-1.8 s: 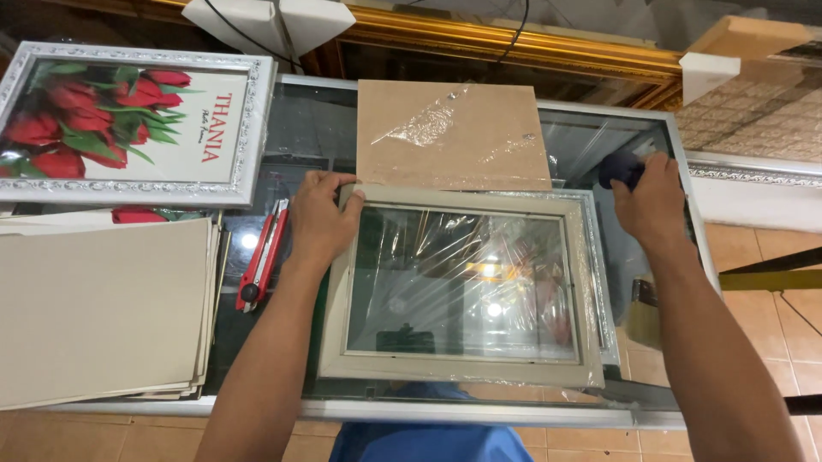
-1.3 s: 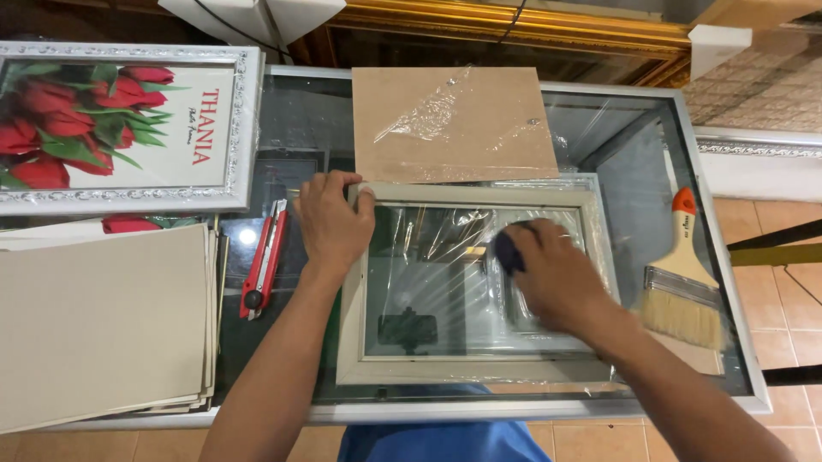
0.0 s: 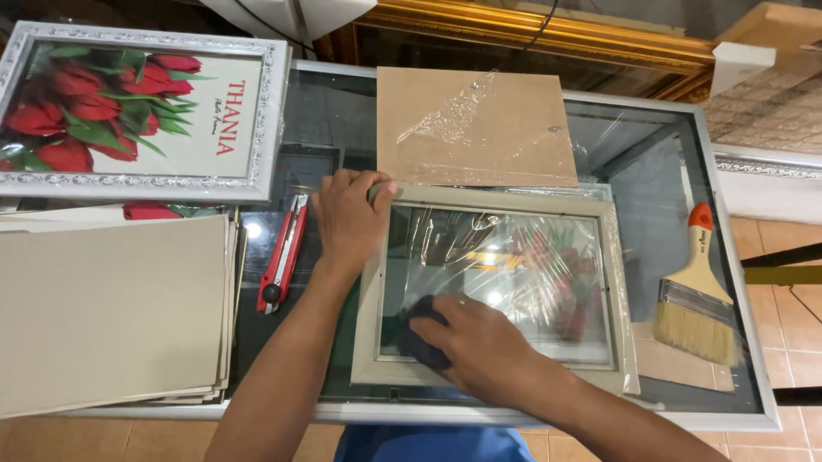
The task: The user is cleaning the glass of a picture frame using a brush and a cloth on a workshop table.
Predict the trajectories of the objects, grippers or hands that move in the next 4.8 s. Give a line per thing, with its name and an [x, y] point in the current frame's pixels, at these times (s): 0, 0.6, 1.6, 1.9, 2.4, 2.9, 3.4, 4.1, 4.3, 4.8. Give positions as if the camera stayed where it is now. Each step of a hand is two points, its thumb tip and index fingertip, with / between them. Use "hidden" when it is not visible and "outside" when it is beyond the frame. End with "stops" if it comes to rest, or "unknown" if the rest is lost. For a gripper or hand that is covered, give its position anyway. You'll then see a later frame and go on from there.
dark navy cloth: [425, 331] [418, 289] [519, 255] [501, 248] [566, 243] [590, 352] [463, 318] [478, 261] [586, 268] [402, 224]
right hand: [447, 356]/[421, 321] [440, 321]/[424, 286] [518, 279]/[519, 242] [505, 275]/[509, 238] [555, 258]/[562, 229] [604, 382]/[577, 339] [496, 353]/[461, 311] [492, 293]/[480, 251] [578, 290]/[582, 251] [417, 255]/[415, 221]

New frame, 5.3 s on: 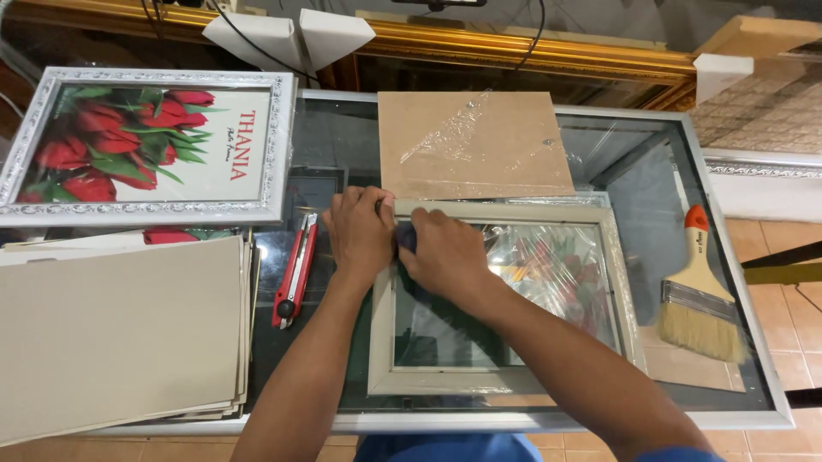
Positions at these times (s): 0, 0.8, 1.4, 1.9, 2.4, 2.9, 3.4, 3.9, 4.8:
dark navy cloth: [406, 237] [399, 238] [459, 253] [595, 287] [434, 286] [488, 317] [597, 338] [406, 340] [581, 254]
right hand: [407, 257]/[425, 238] [405, 253]/[422, 234] [466, 274]/[477, 248] [606, 311]/[579, 279] [460, 305]/[433, 279] [524, 343]/[478, 317] [618, 372]/[580, 341] [422, 360]/[401, 322] [584, 278]/[580, 247]

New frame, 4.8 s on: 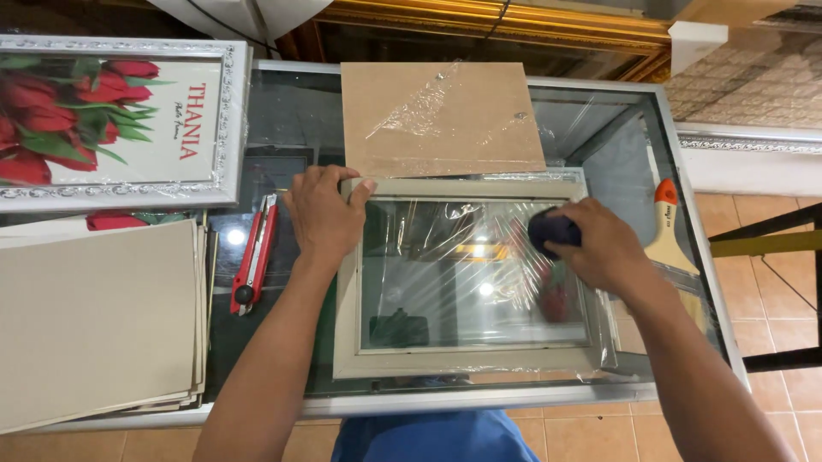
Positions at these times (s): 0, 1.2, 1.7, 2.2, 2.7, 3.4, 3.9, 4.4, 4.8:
dark navy cloth: [552, 232] [489, 240] [516, 301] [366, 280] [492, 227] [491, 274] [486, 267] [466, 247] [468, 264]
right hand: [555, 257]/[551, 226] [477, 253]/[499, 231] [514, 315]/[519, 279] [379, 299]/[379, 259] [489, 246]/[505, 221] [494, 285]/[494, 247] [485, 279]/[485, 245] [464, 261]/[466, 230] [467, 277]/[464, 245]

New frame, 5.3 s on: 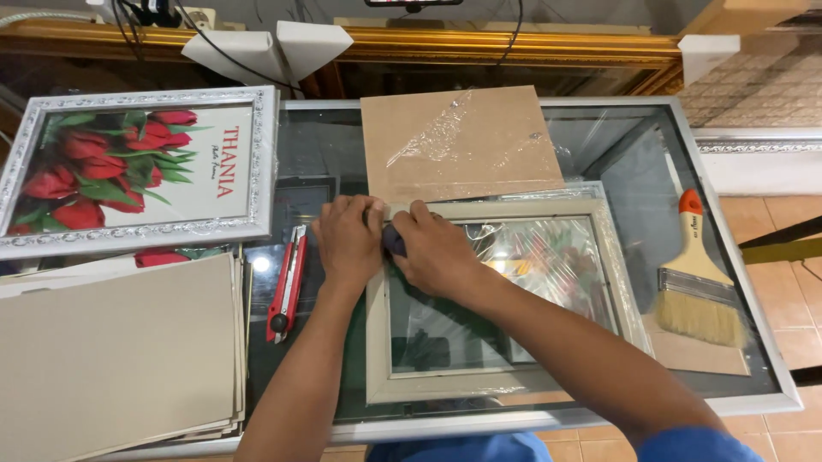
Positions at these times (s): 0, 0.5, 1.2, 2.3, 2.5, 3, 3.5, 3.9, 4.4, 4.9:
dark navy cloth: [394, 239] [564, 232] [434, 343] [485, 263] [578, 245] [398, 226] [439, 353] [468, 236] [461, 260] [486, 242]
left hand: [382, 205]/[377, 209] [393, 210]/[375, 207] [393, 210]/[376, 208] [397, 208]/[379, 205] [398, 208]/[380, 207] [379, 202]/[381, 207] [373, 199]/[365, 183] [476, 256]/[458, 226] [459, 258]/[461, 256] [493, 273]/[468, 226]
right hand: [404, 257]/[407, 228] [562, 246]/[575, 224] [458, 363]/[424, 343] [491, 279]/[483, 246] [568, 259]/[576, 231] [404, 245]/[411, 217] [439, 363]/[425, 326] [472, 269]/[487, 220] [474, 285]/[480, 225] [488, 253]/[497, 217]

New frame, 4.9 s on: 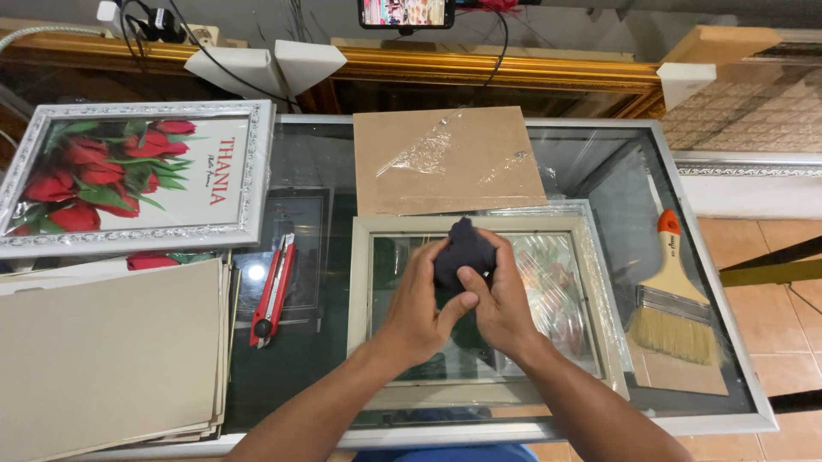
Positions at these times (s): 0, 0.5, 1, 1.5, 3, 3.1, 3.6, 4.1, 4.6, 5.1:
dark navy cloth: [464, 255] [443, 276] [456, 285] [384, 237] [540, 262] [570, 265] [407, 280] [573, 276] [420, 298] [562, 329]
left hand: [467, 286]/[446, 239] [423, 266]/[443, 265] [456, 305]/[445, 273] [397, 258]/[378, 231] [543, 256]/[522, 246] [570, 257]/[549, 247] [414, 264]/[387, 257] [578, 264]/[554, 258] [427, 284]/[399, 282] [569, 318]/[545, 303]
right hand: [466, 266]/[478, 231] [462, 277]/[458, 254] [463, 283]/[453, 276] [561, 235]/[559, 213] [577, 225]/[563, 215] [575, 226]/[563, 214] [569, 223]/[561, 216] stops

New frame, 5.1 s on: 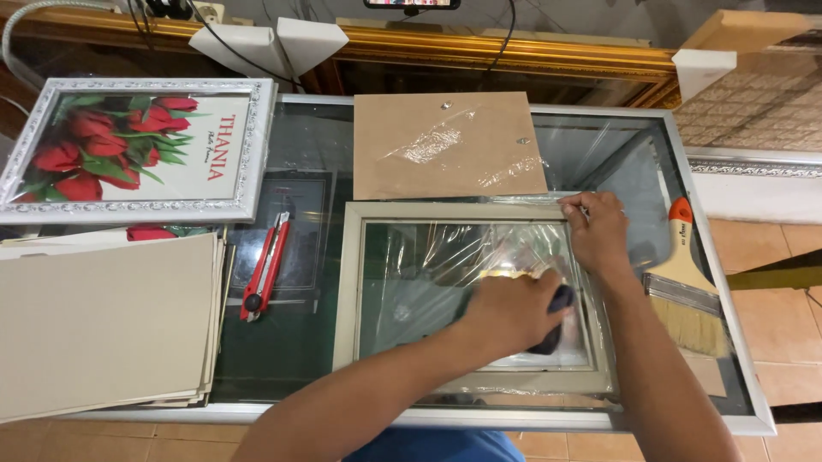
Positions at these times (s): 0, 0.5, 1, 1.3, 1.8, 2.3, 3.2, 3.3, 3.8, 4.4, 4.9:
dark navy cloth: [552, 318] [469, 310] [446, 328] [440, 327] [483, 319] [541, 286] [561, 254] [557, 254] [447, 239] [409, 252] [579, 243]
left hand: [560, 308]/[538, 292] [475, 304]/[454, 290] [449, 343]/[456, 308] [437, 332]/[450, 322] [478, 319]/[494, 310] [529, 286]/[541, 272] [556, 245]/[541, 236] [549, 246]/[535, 235] [450, 228]/[429, 216] [413, 240]/[389, 221] [571, 235]/[555, 228]

